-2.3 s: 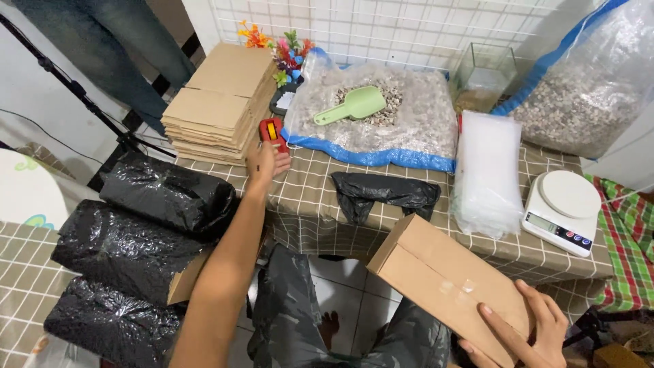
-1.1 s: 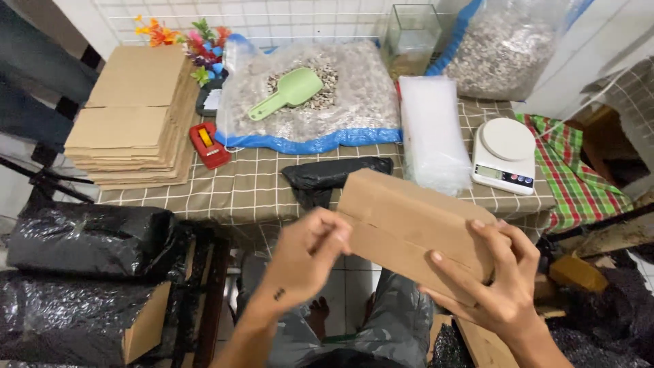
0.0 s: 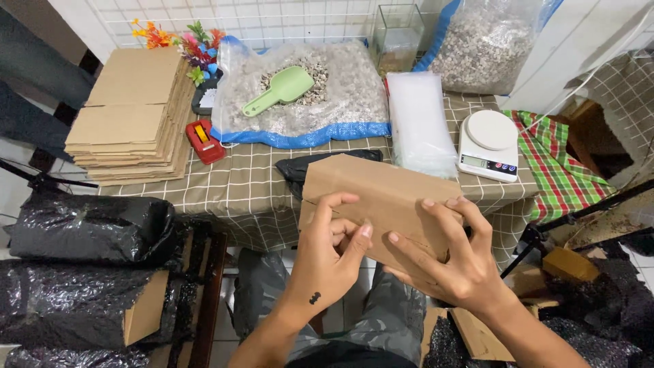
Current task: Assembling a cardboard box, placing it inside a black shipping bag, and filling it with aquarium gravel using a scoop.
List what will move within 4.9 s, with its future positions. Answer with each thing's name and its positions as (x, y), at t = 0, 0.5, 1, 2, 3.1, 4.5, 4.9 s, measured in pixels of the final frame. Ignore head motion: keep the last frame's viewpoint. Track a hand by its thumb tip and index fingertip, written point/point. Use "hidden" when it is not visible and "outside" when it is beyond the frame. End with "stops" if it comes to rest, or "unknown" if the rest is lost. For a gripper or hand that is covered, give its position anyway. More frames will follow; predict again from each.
small brown cardboard box: (381, 213) (388, 217) (396, 222) (398, 238) (403, 251) (394, 255) (380, 243)
left hand: (370, 228)/(359, 204) (373, 223)/(361, 200) (377, 226)/(359, 207) (392, 241)/(386, 202) (407, 243)/(394, 216) (361, 215)/(373, 189) (324, 294)/(320, 193)
right hand: (384, 264)/(392, 236) (390, 266)/(396, 238) (397, 272)/(401, 242) (407, 289)/(417, 252) (416, 301)/(423, 263) (413, 301)/(418, 260) (410, 280)/(411, 226)

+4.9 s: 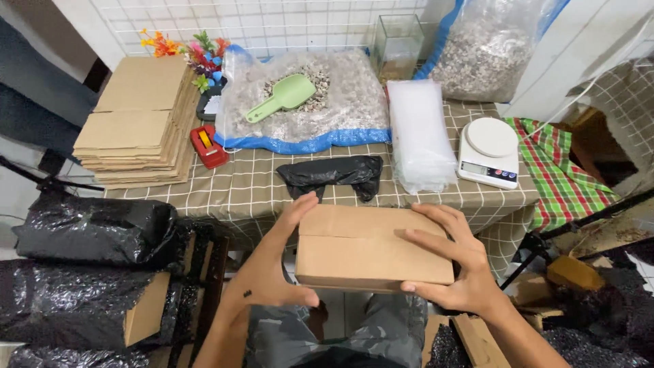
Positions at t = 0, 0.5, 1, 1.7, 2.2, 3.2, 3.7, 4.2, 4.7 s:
small brown cardboard box: (374, 248) (352, 243) (350, 252) (345, 262) (361, 266) (488, 203) (454, 219) (421, 218) (385, 219)
small black plastic bundle: (330, 174) (330, 174) (330, 174) (330, 174) (330, 174) (330, 174) (330, 171) (324, 172) (355, 190)
left hand: (316, 297)/(316, 198) (307, 271)/(296, 204) (307, 275)/(297, 207) (305, 272)/(298, 208) (229, 277)/(261, 197) (330, 171)/(327, 150) (333, 182)/(321, 164) (329, 170)/(323, 166) (351, 197)/(350, 187)
right hand: (404, 285)/(405, 231) (399, 270)/(388, 209) (394, 294)/(356, 229) (379, 281)/(353, 231) (407, 239)/(379, 214) (465, 234)/(409, 196) (455, 238)/(416, 217) (431, 237)/(406, 226) (408, 240)/(388, 233)

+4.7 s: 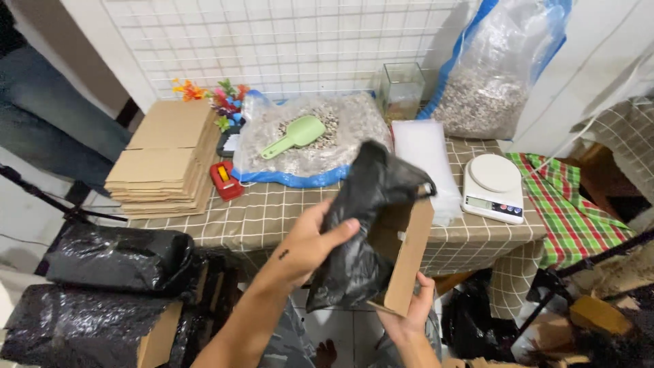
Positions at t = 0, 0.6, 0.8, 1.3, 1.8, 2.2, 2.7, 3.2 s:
small brown cardboard box: (393, 250) (369, 269) (369, 271) (376, 260) (371, 262) (363, 271) (324, 215) (320, 190)
small black plastic bundle: (363, 220) (376, 260) (378, 256) (402, 247) (374, 237) (347, 272) (314, 220) (311, 189)
left hand: (360, 228)/(360, 218) (381, 264)/(389, 250) (381, 259)/(384, 256) (391, 310)/(386, 248) (399, 302)/(391, 252) (311, 224)/(298, 189) (261, 204)/(266, 177) (274, 189)/(265, 172)
right hand: (417, 272)/(398, 265) (406, 298)/(386, 279) (405, 297)/(383, 277) (405, 284)/(389, 276) (404, 287)/(401, 285) (389, 272)/(373, 276) (375, 209)/(346, 230) (355, 175)/(363, 175)

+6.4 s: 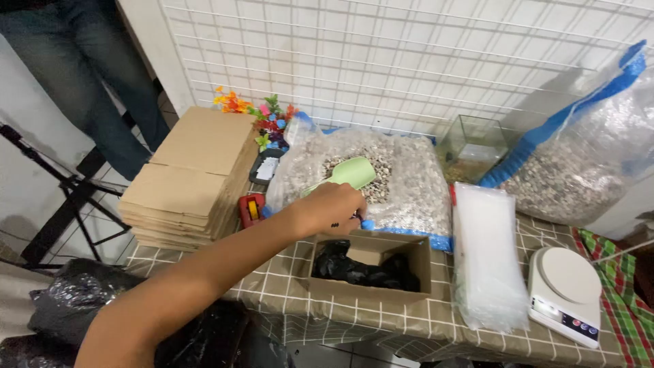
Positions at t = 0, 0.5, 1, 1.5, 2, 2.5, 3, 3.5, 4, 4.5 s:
small purple plastic plant with blue base: (364, 222) (377, 247) (381, 267) (381, 267) hidden hidden hidden hidden hidden hidden
left hand: (359, 222)/(357, 220) (375, 249)/(370, 245) (370, 250)/(365, 216) (343, 264)/(325, 232) (336, 260)/(315, 205) (336, 250)/(334, 231) (356, 259)/(353, 231) (356, 262)/(350, 231) (359, 281)/(357, 252) (360, 281)/(360, 254)

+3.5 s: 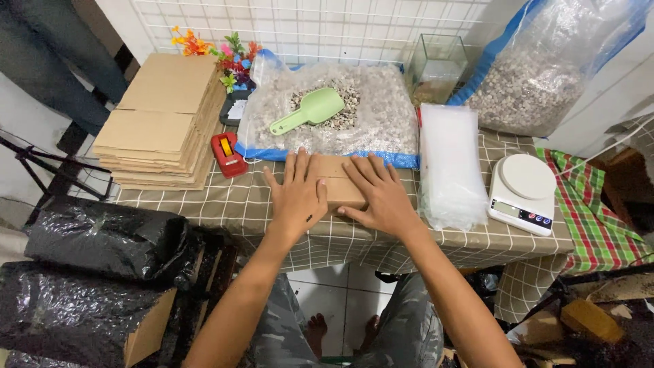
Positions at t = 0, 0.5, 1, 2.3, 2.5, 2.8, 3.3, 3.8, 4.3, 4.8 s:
left hand: (322, 184)/(316, 157) (324, 197)/(320, 172) (325, 197)/(324, 174) (330, 179)/(331, 172) (332, 174)/(332, 169) (325, 158)/(324, 156) (319, 201)/(332, 201) (362, 282)/(368, 284) (355, 299)/(366, 290) (357, 274)/(359, 274)
right hand: (341, 212)/(344, 164) (341, 212)/(350, 175) (342, 213)/(349, 179) (339, 209)/(344, 173) (339, 210)/(345, 175) (339, 209)/(345, 178) stops

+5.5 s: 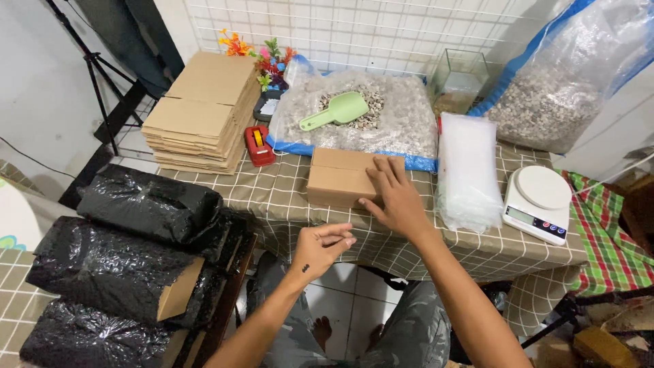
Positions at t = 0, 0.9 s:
left hand: (352, 244)/(352, 226) (348, 241)/(361, 216)

